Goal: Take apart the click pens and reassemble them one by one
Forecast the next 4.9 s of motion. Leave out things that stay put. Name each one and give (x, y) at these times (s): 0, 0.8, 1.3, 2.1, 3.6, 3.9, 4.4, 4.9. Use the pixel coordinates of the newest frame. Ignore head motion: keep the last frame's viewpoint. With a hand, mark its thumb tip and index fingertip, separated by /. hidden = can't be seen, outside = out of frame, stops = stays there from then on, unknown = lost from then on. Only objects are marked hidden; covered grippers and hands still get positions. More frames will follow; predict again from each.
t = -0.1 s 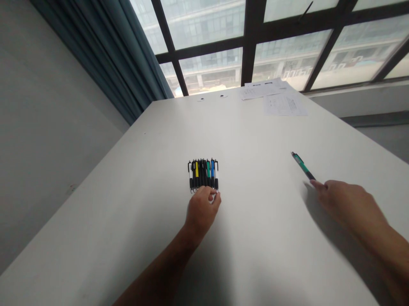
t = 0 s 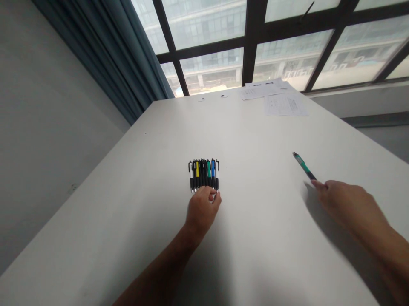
white click pen barrel with black grip: (217, 175) (229, 177) (253, 202) (254, 196) (256, 200) (254, 201) (252, 200) (252, 196)
left hand: (216, 193)/(216, 196) (222, 194)/(220, 197) (235, 208)/(230, 211) (236, 201)/(230, 199) (232, 198)/(231, 210) (229, 198)/(230, 210) (229, 197)/(229, 202) (232, 198)/(230, 197)
right hand: (313, 182)/(323, 199) (281, 195)/(295, 209) (279, 201)/(273, 193) (281, 200)/(279, 206) (284, 199)/(287, 215) (282, 201)/(287, 218) (279, 204)/(281, 215) (280, 202)/(277, 200)

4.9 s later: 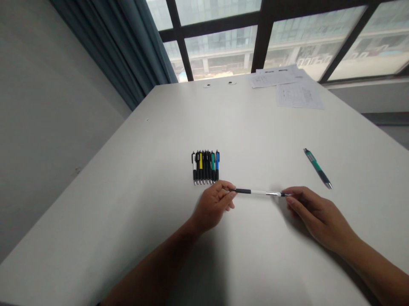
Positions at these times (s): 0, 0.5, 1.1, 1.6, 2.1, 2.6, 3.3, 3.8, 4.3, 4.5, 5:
white click pen barrel with black grip: (258, 192) (255, 194) (260, 197) (261, 201) (261, 202) (258, 197) (258, 208) (242, 212) (237, 228) (236, 233) (235, 247)
left hand: (237, 193)/(234, 191) (235, 193)/(232, 192) (236, 191)/(234, 204) (235, 190)/(233, 212) (236, 190)/(235, 208) (238, 196)/(236, 194) (245, 206)/(245, 201) (252, 214)/(250, 212) (262, 238)/(259, 231) (264, 243)/(263, 237) (265, 250)/(250, 257)
right hand: (287, 200)/(283, 197) (284, 204)/(282, 198) (291, 200)/(291, 213) (291, 200)/(296, 221) (289, 203)/(295, 222) (283, 206)/(285, 211) (275, 228)/(289, 241) (274, 270)/(281, 265) (269, 233)/(276, 247) (270, 241)/(275, 248) (272, 249)/(279, 265)

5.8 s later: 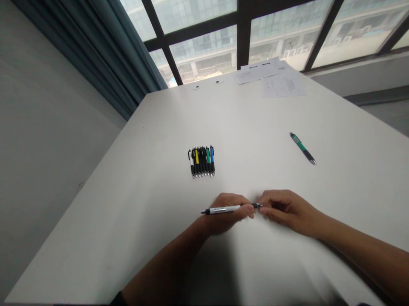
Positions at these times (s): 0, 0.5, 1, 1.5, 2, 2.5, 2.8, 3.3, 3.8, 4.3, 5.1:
white click pen barrel with black grip: (230, 208) (230, 209) (231, 210) (230, 209) (230, 209) (227, 205) (225, 205) (221, 203) (221, 203) (226, 206) (220, 202)
small silver pen tip cone: hidden hidden hidden hidden (259, 207) (259, 206) (261, 205) (269, 192) hidden hidden (269, 195)
small pen spring: hidden hidden hidden hidden hidden hidden hidden (252, 203) (252, 203) (257, 206) (268, 191)
left hand: (252, 207)/(254, 219) (253, 209)/(254, 219) (252, 209)/(254, 217) (253, 208)/(258, 212) (254, 212)/(260, 208) (251, 207)/(254, 206) (249, 205)/(253, 203) (244, 200)/(250, 202) (245, 200)/(250, 202) (252, 209)/(256, 206) (243, 200)/(247, 202)
right hand: (259, 210)/(260, 216) (259, 212)/(260, 211) (259, 211)/(261, 211) (260, 211)/(264, 213) (259, 209)/(264, 217) (261, 210)/(264, 212) (261, 211)/(266, 212) (269, 198)/(280, 207) (265, 195)/(273, 199) (265, 207)/(260, 207) (277, 192)/(275, 194)

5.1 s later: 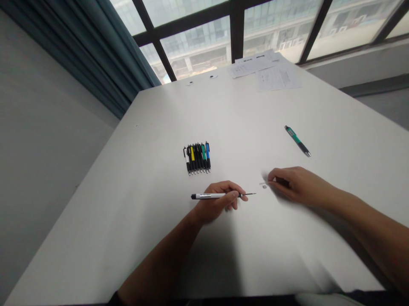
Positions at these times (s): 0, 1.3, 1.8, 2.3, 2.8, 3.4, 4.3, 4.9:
white click pen barrel with black grip: (217, 196) (197, 179) (209, 184) (230, 189) (233, 190) (243, 184) (229, 186) (228, 186)
thin ink refill: (250, 194) (262, 194) stops
left hand: (239, 192)/(243, 195) (202, 164)/(209, 171) (218, 171)/(219, 179) (234, 182)/(246, 188) (233, 180)/(256, 184) (236, 188)/(238, 174) (229, 188)/(231, 183) (232, 189)/(232, 181)
right hand: (272, 183)/(270, 185) (280, 194)/(287, 201) (268, 194)/(270, 192) (264, 195)/(255, 191) (264, 201)/(251, 194) (267, 192)/(259, 187) (271, 182)/(272, 182) (275, 191)/(277, 195)

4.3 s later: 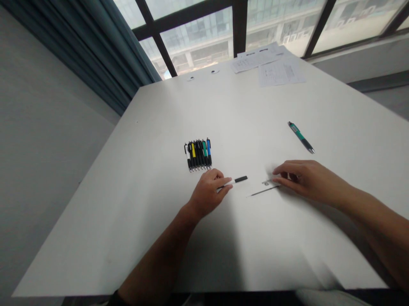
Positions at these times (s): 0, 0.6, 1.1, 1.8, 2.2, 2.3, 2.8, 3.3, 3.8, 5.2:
white click pen barrel with black grip: (230, 183) (230, 183) (230, 183) (250, 219) (250, 219) (250, 219) (250, 216) (250, 216) (251, 212) (250, 207)
thin ink refill: (265, 190) (264, 191) (266, 186) (286, 183) (281, 183) (280, 183) (271, 188) (269, 191) (271, 191) (262, 183)
left hand: (231, 185)/(232, 180) (233, 187)/(233, 178) (232, 181)/(233, 179) (254, 226)/(254, 215) (254, 226)/(253, 215) (254, 226)/(254, 215) (255, 221)/(255, 212) (257, 222)/(255, 213) (258, 221)/(257, 209) (253, 207)/(256, 203)
right hand: (273, 179)/(274, 179) (278, 189)/(279, 193) (283, 192)/(283, 194) (294, 163)/(302, 177) (289, 163)/(300, 175) (288, 164)/(300, 176) (270, 197)/(260, 185) (268, 190)/(271, 192) (270, 190)/(275, 195) (273, 183)/(267, 182)

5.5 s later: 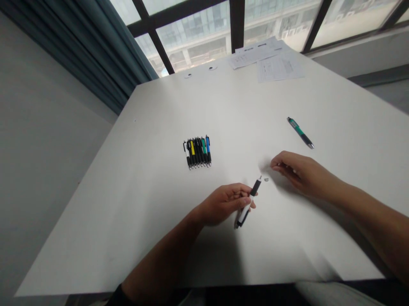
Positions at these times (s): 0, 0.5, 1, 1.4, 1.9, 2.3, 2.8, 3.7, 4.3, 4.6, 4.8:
small silver pen tip cone: (267, 179) (267, 179) (267, 179) hidden hidden hidden (266, 180) (268, 185) (270, 188) (269, 187) hidden
small pen spring: (270, 167) (269, 172) (268, 175) (267, 180) (266, 180) (265, 183) hidden hidden hidden hidden hidden
left hand: (253, 201)/(256, 198) (252, 202)/(256, 200) (252, 203)/(257, 201) (254, 205)/(258, 203) (254, 205)/(258, 204) (254, 206)/(258, 204) (254, 206)/(258, 204) (255, 208)/(258, 206) (257, 209)/(258, 208) (256, 207)/(257, 207) (257, 211)/(257, 210)
right hand: (275, 170)/(272, 172) (278, 173)/(273, 174) (276, 177)/(270, 178) (272, 178)/(269, 181) (270, 181)/(269, 180) (268, 186)/(265, 186) (269, 182)/(262, 181) (269, 188)/(263, 189) (269, 193)/(266, 192) (268, 189)/(268, 194) (268, 189)/(277, 199)

